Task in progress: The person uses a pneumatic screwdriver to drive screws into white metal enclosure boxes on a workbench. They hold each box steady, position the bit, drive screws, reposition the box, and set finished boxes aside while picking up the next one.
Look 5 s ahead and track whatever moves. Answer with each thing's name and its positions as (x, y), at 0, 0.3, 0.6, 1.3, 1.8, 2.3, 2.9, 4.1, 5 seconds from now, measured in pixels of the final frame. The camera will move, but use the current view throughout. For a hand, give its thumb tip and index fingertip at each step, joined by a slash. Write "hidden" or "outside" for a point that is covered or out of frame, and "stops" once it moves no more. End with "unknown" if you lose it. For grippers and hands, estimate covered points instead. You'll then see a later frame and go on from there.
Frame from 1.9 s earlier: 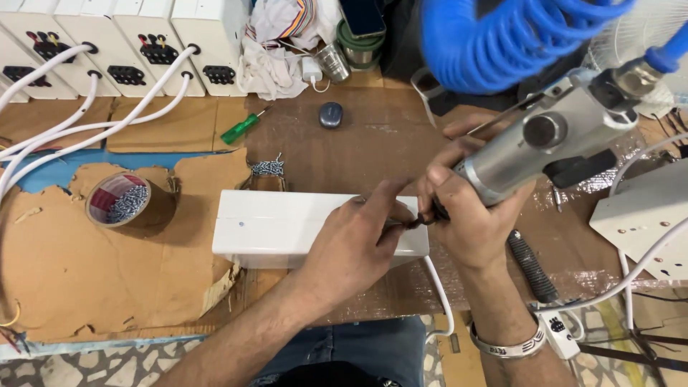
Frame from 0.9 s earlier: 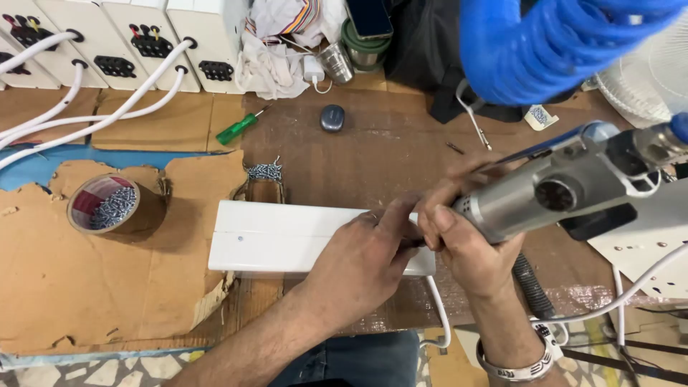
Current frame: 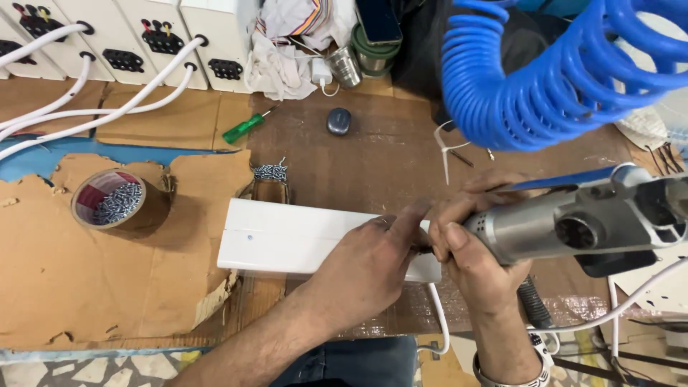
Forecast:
silver pneumatic screwdriver: (559, 224) (556, 192) (554, 207) (621, 219) (552, 197) (512, 171) (538, 202) (535, 199) (609, 241)
left hand: (400, 253)/(422, 198) (417, 261)/(424, 208) (414, 259)/(416, 218) (410, 256)/(421, 215) (404, 264)/(417, 206) (416, 267)/(403, 214) (420, 261)/(412, 221) (489, 210)/(487, 132) (401, 237)/(395, 227)
right hand: (449, 227)/(479, 186) (458, 208)/(482, 162) (456, 215)/(482, 174) (510, 216)/(542, 181) (464, 210)/(495, 163) (452, 246)/(425, 194) (453, 246)/(447, 183) (449, 224)/(469, 187) (516, 230)/(565, 182)

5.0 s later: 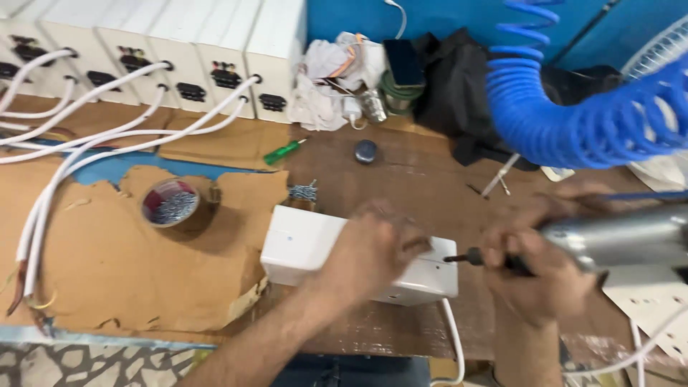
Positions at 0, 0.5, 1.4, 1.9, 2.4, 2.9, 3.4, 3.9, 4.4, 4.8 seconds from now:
silver pneumatic screwdriver: (597, 245) (547, 219) (499, 240) (514, 235) (567, 264) (637, 284) (641, 286) (643, 266) (574, 217) (560, 223)
small screw: hidden hidden hidden hidden (380, 281) (425, 290) (441, 291) (454, 290) hidden hidden
left hand: (419, 247)/(414, 238) (403, 211)/(386, 134) (164, 166)/(155, 164) (178, 191)/(180, 192) (365, 285)/(367, 276) (419, 297)/(421, 291) (434, 297)/(434, 292) (451, 295)/(454, 292) (445, 285)/(443, 265) (441, 272)/(440, 262)
right hand: (519, 235)/(560, 197) (481, 240)/(502, 201) (448, 241)/(452, 228) (479, 239)/(483, 210) (545, 264)/(557, 227) (597, 271)/(609, 232) (610, 272)/(619, 242) (590, 252)/(604, 209) (487, 223)/(519, 192) (473, 231)/(502, 197)

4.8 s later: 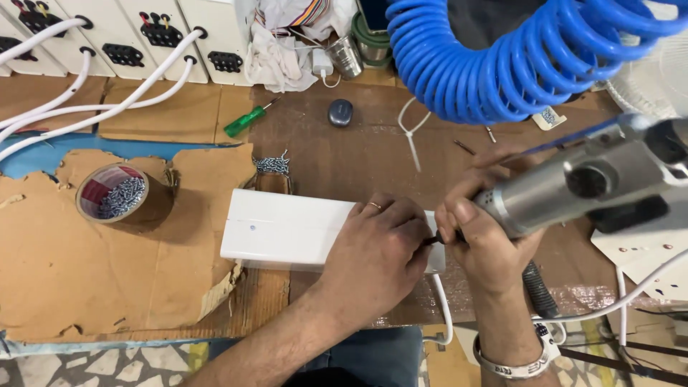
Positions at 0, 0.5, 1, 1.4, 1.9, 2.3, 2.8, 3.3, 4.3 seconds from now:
silver pneumatic screwdriver: (559, 188) (560, 195) (551, 197) (557, 198) (555, 199) (550, 186) (644, 255) (638, 224) (587, 186)
left hand: (421, 250)/(420, 239) (414, 254)/(423, 236) (411, 246)/(426, 237) (415, 247)/(425, 239) (418, 250)/(427, 237) (420, 251)/(426, 238) (414, 259)/(421, 239) (514, 282)/(522, 227) (422, 249)/(423, 236)
right hand: (456, 203)/(489, 159) (457, 214)/(479, 174) (453, 217)/(476, 168) (457, 216)/(485, 163) (452, 216)/(477, 171) (456, 210)/(480, 165) (587, 236)/(613, 202) (536, 248)/(555, 203) (477, 194)/(523, 145)

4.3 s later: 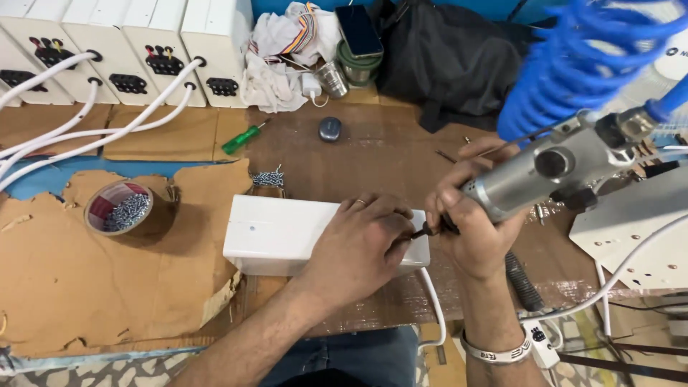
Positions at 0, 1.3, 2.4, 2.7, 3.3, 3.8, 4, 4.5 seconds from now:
silver pneumatic screwdriver: (532, 177) (535, 216) (460, 211) (464, 207) (468, 207) (575, 225) (618, 255) (620, 254)
small screw: hidden hidden hidden hidden hidden hidden (415, 287) (423, 274)
left hand: (405, 245)/(406, 234) (349, 184)/(349, 176) (116, 207)/(125, 198) (125, 206)/(132, 201) (111, 194)/(111, 185) (330, 274)/(343, 265) (399, 290)/(406, 284) (412, 280)/(418, 271)
right hand: (446, 190)/(481, 148) (487, 224)/(493, 188) (426, 228)/(430, 193) (431, 219)/(433, 190) (432, 223)/(433, 192) (546, 234)/(539, 193) (598, 251)/(598, 209) (583, 251)/(589, 209)

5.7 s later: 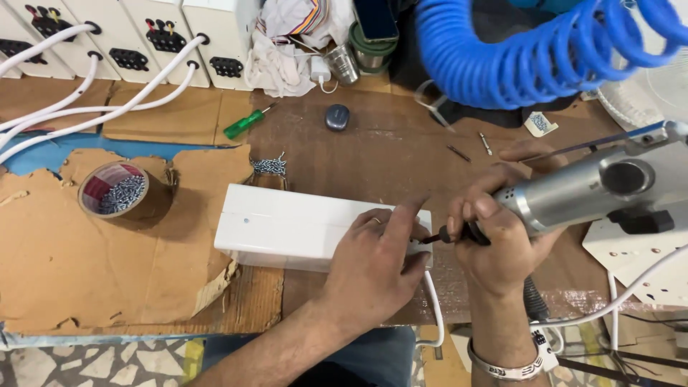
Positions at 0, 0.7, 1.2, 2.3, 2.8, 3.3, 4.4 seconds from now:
silver pneumatic screwdriver: (575, 193) (532, 172) (524, 177) (535, 167) (526, 184) (518, 188) (540, 183)
left hand: (422, 257)/(421, 195) (408, 246)/(406, 191) (407, 247)/(404, 200) (573, 219)/(572, 124) (416, 256)/(415, 235) (422, 250)/(421, 236) (403, 239)/(409, 235)
right hand: (480, 198)/(510, 161) (444, 197)/(471, 152) (443, 205)/(469, 157) (475, 204)/(475, 159) (443, 210)/(457, 168) (437, 216)/(452, 173) (465, 199)/(482, 164)

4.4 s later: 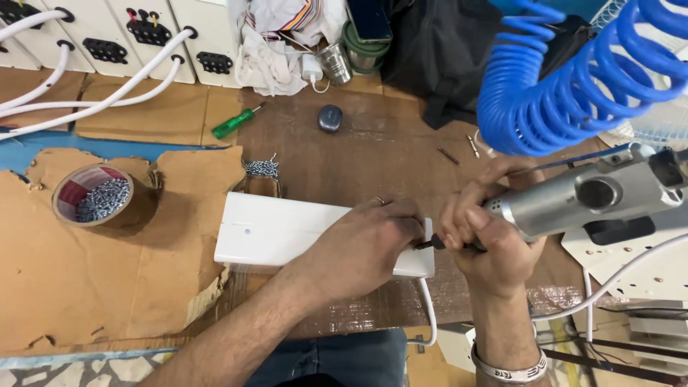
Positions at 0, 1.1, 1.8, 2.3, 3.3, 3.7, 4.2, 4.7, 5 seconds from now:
silver pneumatic screwdriver: (564, 204) (558, 211) (554, 195) (457, 226) (446, 235) stops
white metal enclosure box: (324, 235) (324, 235) (324, 235) (339, 243) (342, 289) (360, 270) (353, 270) (335, 271) (328, 277)
red-tipped mallet with black grip: (507, 258) (507, 258) (507, 258) (507, 258) (507, 258) (507, 258) (507, 258) (501, 246) (533, 274)
left hand: (406, 249)/(413, 244) (401, 249)/(411, 241) (397, 235)/(414, 213) (245, 229)/(243, 199) (268, 329)/(252, 253) (280, 304)/(271, 236) (355, 311)/(329, 216) (397, 317)/(382, 230) (398, 315)/(383, 230)
right hand: (475, 212)/(491, 177) (470, 219)/(483, 191) (496, 211)/(497, 184) (447, 245)/(476, 229) (414, 319)/(414, 265) (414, 304)/(427, 251) (421, 316)/(436, 241) (486, 247)/(499, 241) (514, 275)/(493, 310)

